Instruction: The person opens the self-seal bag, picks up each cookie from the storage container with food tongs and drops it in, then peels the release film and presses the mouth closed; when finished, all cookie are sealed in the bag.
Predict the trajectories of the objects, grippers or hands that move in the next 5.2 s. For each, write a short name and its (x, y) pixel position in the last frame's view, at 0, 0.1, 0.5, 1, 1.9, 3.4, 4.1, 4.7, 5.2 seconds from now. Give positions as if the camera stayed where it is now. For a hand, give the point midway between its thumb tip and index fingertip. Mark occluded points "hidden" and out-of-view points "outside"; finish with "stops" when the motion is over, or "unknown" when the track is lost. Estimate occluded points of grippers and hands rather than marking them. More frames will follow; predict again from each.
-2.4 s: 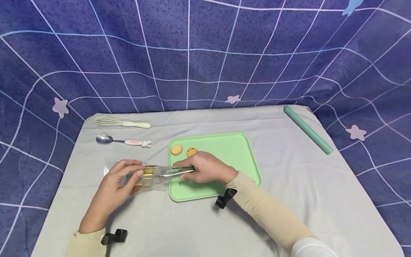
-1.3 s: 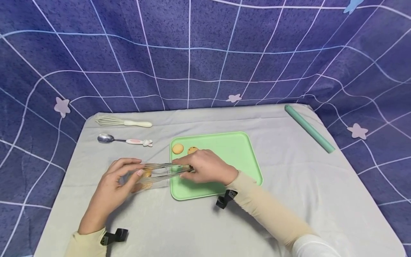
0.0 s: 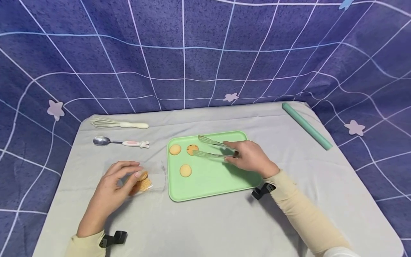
metal food tongs: (217, 149) (219, 148) (213, 150) (211, 152) (179, 171) (210, 166) (208, 163) (203, 164) (190, 169)
chocolate chip cookie: (193, 150) (193, 150) (193, 150) (193, 149) (159, 172) (151, 181) stops
plain round cookie: (186, 171) (186, 171) (186, 171) (186, 171) (186, 171) (186, 171) (186, 171) (186, 163) (170, 169)
right hand: (219, 152) (221, 151) (215, 153) (214, 154) (184, 174) (213, 167) (212, 165) (208, 166) (196, 171)

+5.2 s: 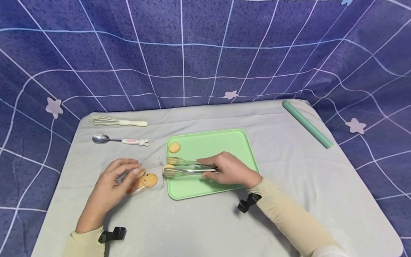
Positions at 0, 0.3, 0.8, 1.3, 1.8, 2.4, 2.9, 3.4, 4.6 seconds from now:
metal food tongs: (189, 168) (172, 172) (161, 173) (154, 174) (171, 171) (190, 146) (203, 149) (213, 153) (210, 149)
plain round cookie: (169, 168) (152, 173) (141, 175) (138, 181) (136, 187) stops
plain round cookie: (174, 147) (174, 147) (174, 147) (174, 147) (174, 147) (174, 147) (187, 151) (191, 152) (192, 147)
right hand: (195, 169) (178, 173) (166, 174) (160, 174) (177, 170) (193, 148) (206, 150) (216, 155) (214, 150)

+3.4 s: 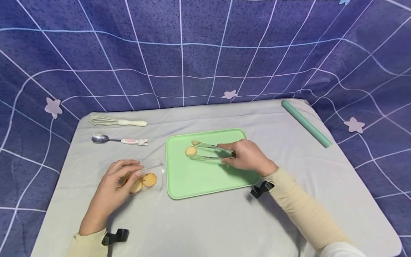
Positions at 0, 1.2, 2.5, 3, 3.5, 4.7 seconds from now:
metal food tongs: (213, 152) (209, 148) (162, 169) (169, 170) (220, 146) (270, 153)
plain round cookie: (191, 151) (192, 146) (142, 171) (146, 172) stops
right hand: (215, 154) (213, 149) (168, 168) (174, 171) (222, 147) (267, 150)

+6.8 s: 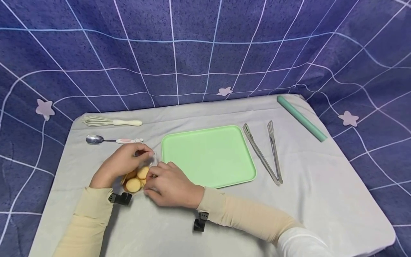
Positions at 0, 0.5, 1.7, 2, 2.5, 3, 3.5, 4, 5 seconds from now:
clear self-seal bag: (138, 176) (147, 174) (154, 175) (154, 175) (155, 172) (155, 170) (154, 171) (155, 171) (158, 162)
chocolate chip cookie: hidden (155, 177) (163, 176) (163, 177) (163, 170) (164, 168) (163, 169) (164, 168) hidden
plain round cookie: (134, 185) (144, 183) (147, 183) (148, 184) (152, 180) (152, 179) (152, 179) (152, 179) hidden
plain round cookie: (143, 172) (153, 171) (156, 172) (157, 172) (156, 167) (156, 166) (156, 166) (157, 165) hidden
clear release film strip: hidden hidden (165, 163) (166, 163) (191, 159) (234, 185) (299, 155) (284, 150) hidden
left hand: (149, 154) (154, 151) (158, 155) (158, 156) (151, 156) (151, 148) (152, 149) (154, 149) (160, 176)
right hand: (141, 192) (153, 186) (162, 156) (167, 155) (192, 152) (237, 180) (301, 150) (282, 144) (180, 142)

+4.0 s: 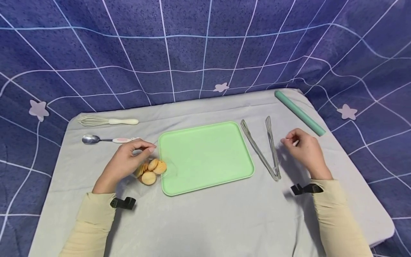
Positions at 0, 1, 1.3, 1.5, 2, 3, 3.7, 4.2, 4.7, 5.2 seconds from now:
clear self-seal bag: (152, 170) (154, 161) (149, 159) (148, 160) (149, 160) (175, 119) (189, 127) stops
left hand: (149, 148) (156, 175) (158, 181) (154, 176) (152, 177) (138, 122) (159, 124) stops
right hand: (279, 140) (176, 140) (156, 138) (150, 144) (149, 148) (198, 104) (214, 111) (213, 113) stops

